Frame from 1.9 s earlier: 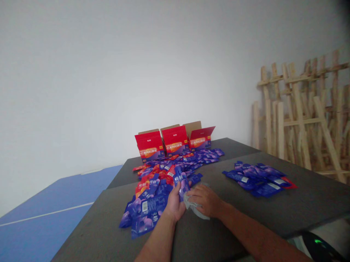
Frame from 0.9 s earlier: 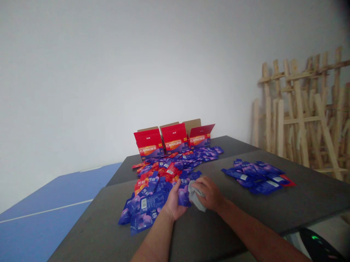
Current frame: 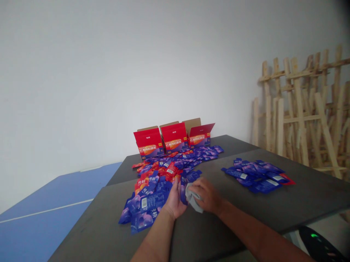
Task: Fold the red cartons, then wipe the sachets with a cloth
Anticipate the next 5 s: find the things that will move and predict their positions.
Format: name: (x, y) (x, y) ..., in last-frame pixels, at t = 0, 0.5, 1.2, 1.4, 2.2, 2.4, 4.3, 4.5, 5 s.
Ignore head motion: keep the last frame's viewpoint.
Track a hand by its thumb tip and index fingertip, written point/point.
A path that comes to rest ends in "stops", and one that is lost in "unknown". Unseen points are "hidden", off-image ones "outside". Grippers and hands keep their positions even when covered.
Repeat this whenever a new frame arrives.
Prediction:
grey cloth: (194, 199) (198, 188) (195, 203) (195, 200) (193, 204) (192, 201) (202, 192) stops
purple sachet: (183, 191) (189, 197) (182, 184) (187, 186) (183, 189) (187, 188) (227, 169) stops
left hand: (179, 177)/(188, 185) (191, 183)/(194, 193) (182, 179)/(183, 175) (187, 181)/(190, 177) (179, 177)/(190, 181) (186, 179)/(197, 186) (193, 186)/(198, 184) (197, 189)/(200, 186) (199, 192)/(202, 188)
right hand: (194, 195)/(188, 189) (198, 181)/(194, 176) (192, 197)/(189, 194) (191, 194)/(189, 192) (188, 203)/(186, 199) (188, 196)/(187, 193) (228, 165)/(230, 168) (222, 167)/(227, 171) (189, 173)/(194, 172)

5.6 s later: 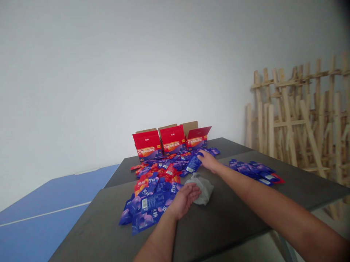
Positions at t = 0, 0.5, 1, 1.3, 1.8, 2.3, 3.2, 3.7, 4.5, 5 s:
grey cloth: (203, 189) (203, 189) (197, 189) (195, 200) (201, 185) (191, 199) (197, 188) (190, 200) (200, 185) (194, 201)
purple sachet: (194, 164) (188, 187) (178, 183) (181, 183) (190, 192) (180, 183) (188, 192) (182, 185) (187, 189) (180, 183)
left hand: (192, 186)/(195, 185) (182, 179)/(195, 184) (171, 177)/(182, 179) (176, 177)/(188, 180) (188, 183)/(193, 187) (174, 178)/(187, 182) (188, 183)/(193, 187) (179, 179)/(189, 186) (185, 181)/(191, 187) (178, 178)/(179, 176)
right hand: (198, 155)/(196, 153) (194, 172)/(190, 175) (195, 185)/(193, 183) (187, 199)/(185, 197) (199, 177)/(195, 174) (186, 200)/(180, 199) (195, 178)/(193, 177) (188, 201)/(183, 198) (198, 174)/(198, 174) (189, 196)/(186, 195)

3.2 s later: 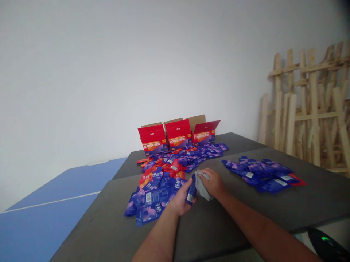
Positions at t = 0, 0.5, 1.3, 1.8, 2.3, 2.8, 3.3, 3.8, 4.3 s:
grey cloth: (201, 186) (193, 201) (205, 183) (198, 201) (200, 190) (195, 199) (200, 190) (195, 195) (194, 194)
purple sachet: (192, 190) (185, 182) (190, 187) (183, 180) (189, 185) (185, 184) (189, 191) (184, 185) (188, 192)
left hand: (192, 179)/(197, 183) (183, 175)/(193, 182) (189, 178)/(196, 183) (182, 173)/(184, 172) (190, 177)/(192, 175) (181, 173)/(192, 176) (188, 177)/(194, 184) (181, 173)/(192, 177) (191, 178)/(198, 184)
right hand: (200, 174)/(198, 174) (192, 198)/(186, 194) (204, 170)/(204, 171) (193, 193)/(190, 191) (198, 182)/(194, 178) (193, 196)/(188, 193) (198, 182)/(192, 178) (194, 192)/(188, 188) (193, 188)/(187, 184)

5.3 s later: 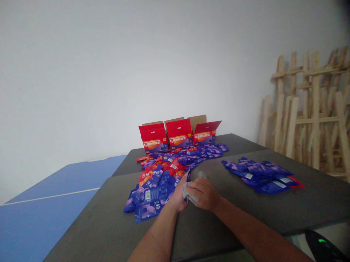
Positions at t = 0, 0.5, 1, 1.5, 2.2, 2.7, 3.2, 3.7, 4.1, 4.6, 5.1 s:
grey cloth: (191, 194) (200, 189) (199, 196) (199, 196) (199, 196) (199, 196) (199, 196) (202, 189) (202, 186) (199, 196) (206, 181)
purple sachet: (188, 180) (184, 183) (191, 187) (235, 164) stops
purple sachet: hidden hidden hidden (179, 181) (179, 181) (178, 179) (198, 163) (190, 178) (182, 178) (189, 181) (192, 183)
left hand: (187, 173)/(193, 182) (183, 174)/(191, 177) (192, 181)/(199, 185) (198, 185)/(201, 185) (200, 190)/(202, 187) (200, 188)/(203, 186) (192, 180)/(194, 184) (191, 177)/(192, 176) (185, 177)/(183, 172) (191, 177)/(190, 173) (192, 179)/(195, 177)
right hand: (190, 195)/(184, 191) (199, 177)/(197, 173) (196, 183)/(195, 174) (236, 160)/(234, 161) (181, 184)/(180, 178) (182, 185)/(182, 179) (198, 160)/(200, 158) (199, 172)/(196, 173) (201, 177)/(201, 174) (195, 187)/(192, 184) (206, 170)/(204, 169)

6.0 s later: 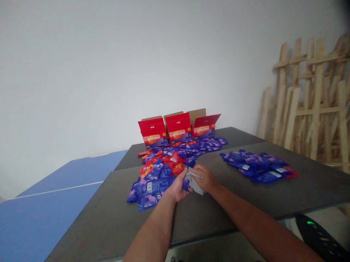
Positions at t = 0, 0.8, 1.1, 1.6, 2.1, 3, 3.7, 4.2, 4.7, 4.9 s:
grey cloth: (195, 182) (193, 184) (190, 187) (200, 174) (196, 183) (200, 175) (198, 180) (196, 179) (194, 184) (196, 179)
purple sachet: (187, 180) (182, 175) (185, 175) (190, 180) (182, 171) (188, 176) (188, 180) (182, 173) (187, 179) (189, 182)
left hand: (188, 169)/(193, 175) (180, 165)/(186, 172) (186, 166)/(194, 173) (193, 171)/(195, 178) (182, 166)/(181, 165) (188, 168)/(192, 168) (188, 167)/(196, 172) (177, 163)/(187, 168) unknown
right hand: (192, 174)/(188, 172) (192, 175)/(189, 173) (187, 181)/(184, 179) (200, 163)/(200, 162) (193, 174)/(191, 172) (199, 165)/(198, 165) (194, 170)/(193, 170) (195, 168)/(195, 168) (190, 174)/(189, 174) (195, 167)/(194, 167)

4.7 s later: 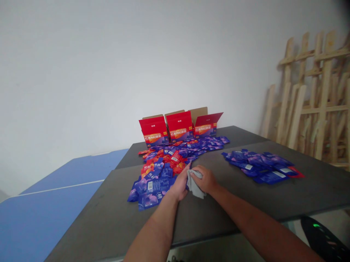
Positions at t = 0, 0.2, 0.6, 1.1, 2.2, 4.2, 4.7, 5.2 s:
grey cloth: (195, 184) (198, 178) (201, 174) (195, 186) (202, 180) stops
purple sachet: (188, 179) (191, 181) (188, 175) (184, 168) (190, 175) hidden (282, 159) (282, 159)
right hand: (191, 173)/(190, 173) (196, 167)/(195, 166) (201, 161)/(201, 163) (191, 177)/(189, 176) (194, 170)/(195, 172) unknown

